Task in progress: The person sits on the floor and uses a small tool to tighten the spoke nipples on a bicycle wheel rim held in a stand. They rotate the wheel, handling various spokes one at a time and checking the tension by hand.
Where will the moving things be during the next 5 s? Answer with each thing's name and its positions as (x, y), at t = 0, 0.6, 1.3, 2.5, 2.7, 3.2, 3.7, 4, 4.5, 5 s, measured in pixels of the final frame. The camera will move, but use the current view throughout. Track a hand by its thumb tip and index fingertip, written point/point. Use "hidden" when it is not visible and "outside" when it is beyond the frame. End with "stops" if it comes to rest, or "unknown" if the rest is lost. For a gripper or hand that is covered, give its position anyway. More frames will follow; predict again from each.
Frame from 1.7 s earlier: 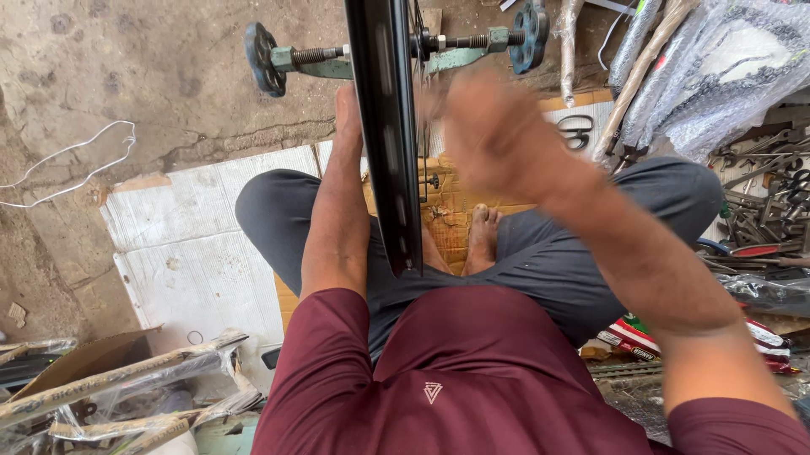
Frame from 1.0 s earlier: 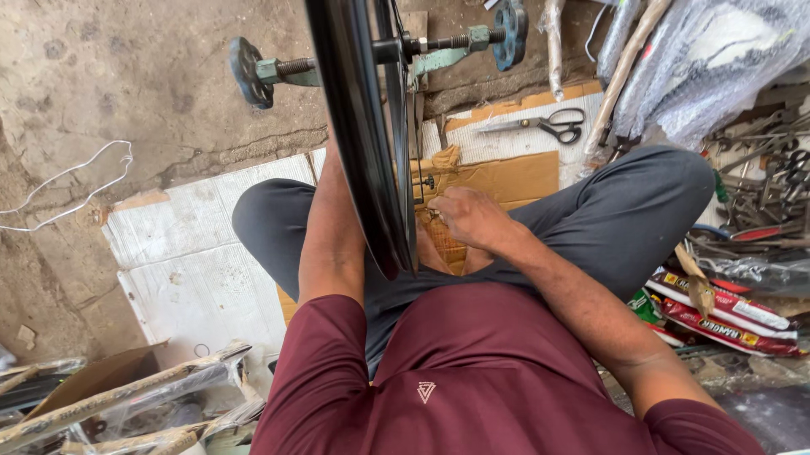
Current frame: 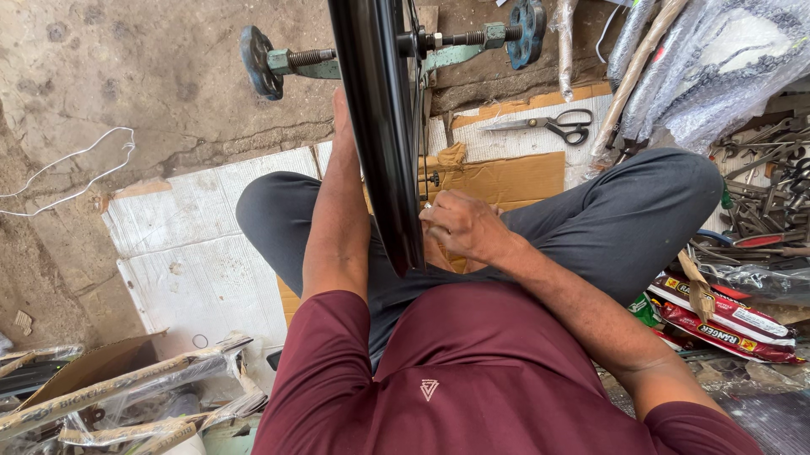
black bicycle wheel rim: (378, 107) (385, 106) (382, 124) (382, 124) (387, 155) (392, 177) (394, 185) (395, 190) hidden hidden
small metal spoke wrench: (427, 207) (425, 210) (437, 238) (435, 189) (427, 163) (426, 183) (428, 188) (419, 174) (378, 113) hidden
left hand: (373, 74)/(382, 92) (372, 77)/(380, 93) (363, 75)/(378, 96) (365, 103)/(378, 109) (395, 173)/(393, 173) (401, 195)/(398, 193) (405, 201)/(401, 192) (409, 216)/(405, 205) (386, 173)/(389, 144) (360, 100)/(373, 59)
right hand: (430, 230)/(425, 217) (414, 239)/(428, 227) (424, 293)/(437, 258) (437, 194)/(433, 179) (430, 167)/(429, 154) (419, 191)/(417, 188) (430, 194)/(424, 195) (430, 210)/(425, 201) (420, 133)/(370, 102) (397, 91)/(413, 41)

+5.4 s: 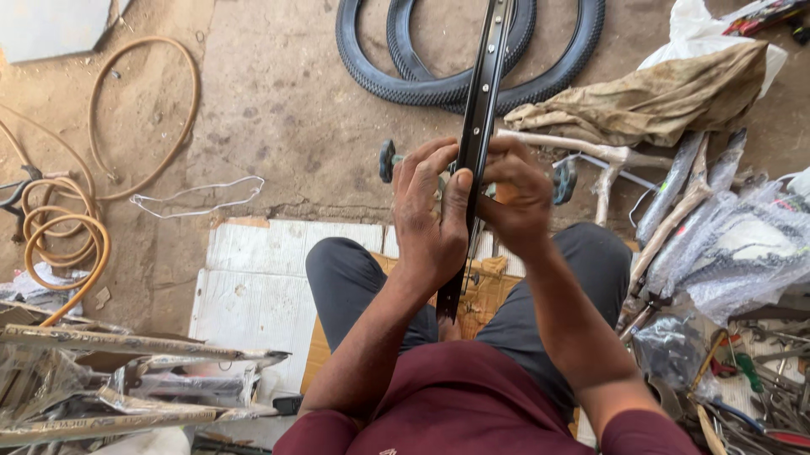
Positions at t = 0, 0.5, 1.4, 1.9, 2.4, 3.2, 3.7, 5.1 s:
black bicycle wheel rim: (476, 139) (473, 145) (473, 169) (474, 167) (473, 155) (473, 161) (475, 155) (469, 165)
small metal spoke wrench: hidden hidden hidden hidden hidden hidden (486, 194) (491, 145)
left hand: (465, 176)/(457, 148) (466, 165)/(458, 126) (465, 214)/(456, 184) (466, 193)/(461, 169) (466, 180)/(463, 144) (467, 182)/(465, 150) (467, 187)/(460, 151) (457, 224)/(453, 191)
right hand: (466, 186)/(477, 182) (490, 188)/(456, 161) (470, 137)/(470, 118) (485, 195)/(487, 183) (467, 208)/(464, 170) (491, 203)/(459, 190) (455, 181)/(466, 171) (476, 148)/(482, 143)

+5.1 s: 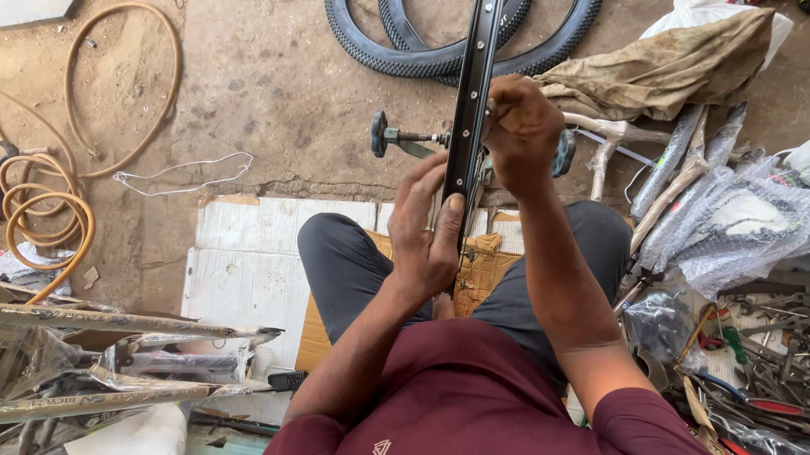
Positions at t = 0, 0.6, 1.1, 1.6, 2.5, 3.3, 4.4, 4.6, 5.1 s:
black bicycle wheel rim: (467, 129) (471, 123) (467, 122) (467, 122) (466, 131) (468, 126) (462, 136) (453, 150) (451, 188)
small metal spoke wrench: (490, 107) (497, 107) (491, 128) (484, 150) (481, 145) hidden (480, 147) (496, 129) (495, 209)
left hand: (454, 191)/(450, 155) (463, 151)/(465, 130) (463, 148)/(454, 106) (464, 153)/(454, 109) (462, 152)/(454, 104) (459, 159)/(441, 136) (470, 86)/(457, 34) (467, 55)/(466, 61) (408, 230)/(411, 248)
right hand: (474, 111)/(481, 105) (499, 117)/(497, 109) (475, 139)/(459, 105) (451, 123)/(477, 138) (490, 157)/(455, 126) (468, 157)/(442, 137) (479, 149)/(479, 134) (504, 132)/(502, 121) (496, 206)/(495, 196)

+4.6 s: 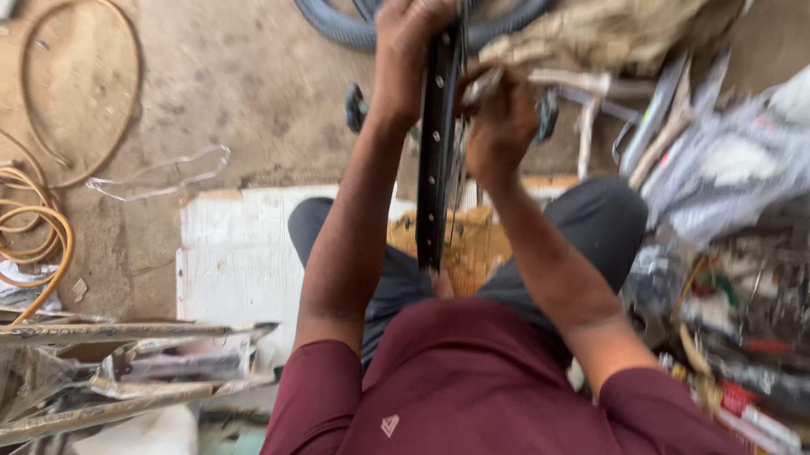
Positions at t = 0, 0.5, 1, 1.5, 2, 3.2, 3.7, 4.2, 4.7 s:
black bicycle wheel rim: (438, 114) (440, 152) (440, 152) (440, 152) (440, 152) (440, 154) (427, 140) (423, 128) (423, 147)
small metal spoke wrench: (481, 86) (486, 175) hidden hidden hidden hidden hidden hidden (467, 165)
left hand: (444, 6)/(444, 14) (400, 204)/(405, 222) (388, 230)/(389, 243) (392, 239)/(390, 248) (409, 256)/(411, 239) (424, 270)/(422, 244) (423, 269)/(420, 257) (429, 257)/(420, 243) (418, 266)/(415, 259)
right hand: (489, 88)/(487, 76) (487, 172)/(484, 162) (466, 149)/(466, 154) (479, 130)/(466, 145) (478, 130)/(464, 145) (472, 135)/(463, 151) (473, 134)/(465, 152) (475, 134)/(465, 148) (468, 155)/(463, 146)

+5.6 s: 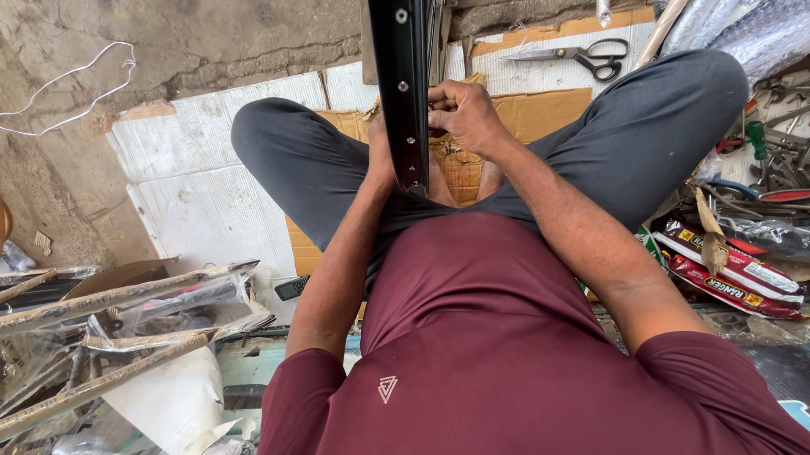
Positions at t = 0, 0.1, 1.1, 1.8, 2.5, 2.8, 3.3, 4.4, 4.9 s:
black bicycle wheel rim: (404, 78) (401, 79) (408, 87) (409, 78) outside outside outside outside outside
small metal spoke wrench: (433, 107) (432, 109) (438, 110) (440, 124) (443, 52) (445, 2) outside hidden hidden
left hand: (406, 110)/(414, 116) (406, 112)/(413, 118) (413, 125)/(413, 131) (434, 133)/(419, 129) outside outside outside outside outside
right hand: (430, 116)/(426, 105) (430, 116)/(424, 107) (430, 115)/(427, 117) (449, 122)/(439, 108) outside (406, 6)/outside outside outside outside

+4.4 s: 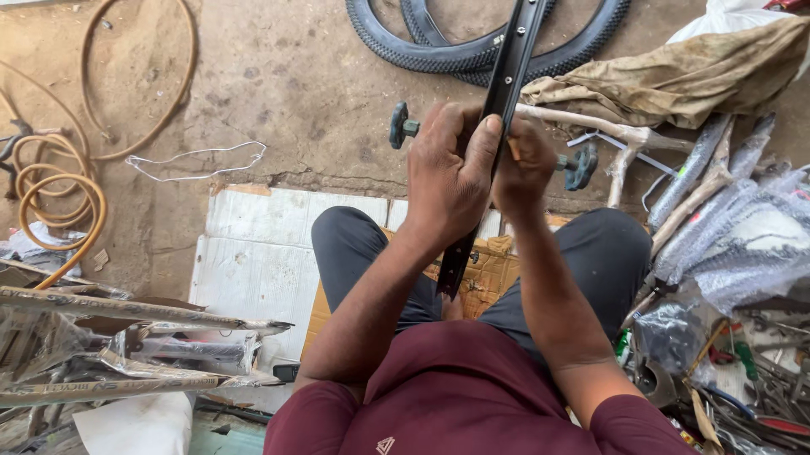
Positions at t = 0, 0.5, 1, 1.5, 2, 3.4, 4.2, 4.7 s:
black bicycle wheel rim: (495, 120) (495, 133) (496, 137) (493, 143) (490, 145) (463, 211) stops
left hand: (491, 120)/(485, 115) (471, 119)/(473, 96) (497, 137)/(486, 108) (475, 202)/(472, 180) (477, 197)/(477, 174) (439, 298)/(434, 290) (432, 293)/(433, 287) (431, 295)/(429, 292)
right hand: (495, 133)/(496, 122) (507, 146)/(492, 120) (508, 135)/(505, 118) (501, 139)/(500, 121) (521, 116)/(497, 101) (446, 280)/(441, 273) (434, 268)/(451, 264) (439, 268)/(453, 272)

